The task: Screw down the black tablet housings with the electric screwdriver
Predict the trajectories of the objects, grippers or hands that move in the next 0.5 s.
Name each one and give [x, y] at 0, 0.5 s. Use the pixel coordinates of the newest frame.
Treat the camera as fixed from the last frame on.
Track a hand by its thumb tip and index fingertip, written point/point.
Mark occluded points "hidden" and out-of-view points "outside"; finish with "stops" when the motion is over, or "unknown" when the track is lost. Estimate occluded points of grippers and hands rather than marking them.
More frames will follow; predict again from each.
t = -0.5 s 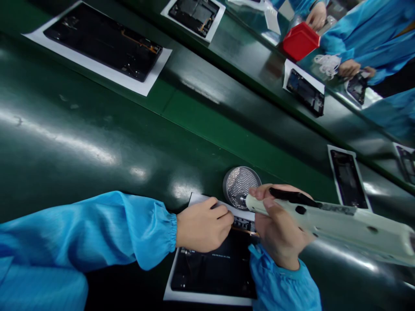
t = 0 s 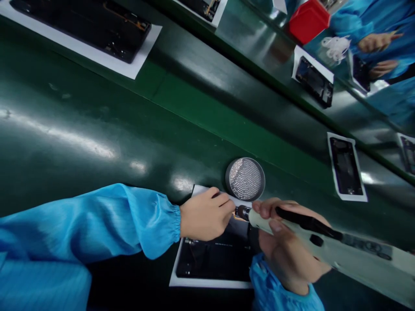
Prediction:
pale green electric screwdriver: [344, 253] [334, 246]
right hand: [271, 221]/[285, 210] [262, 214]/[274, 206]

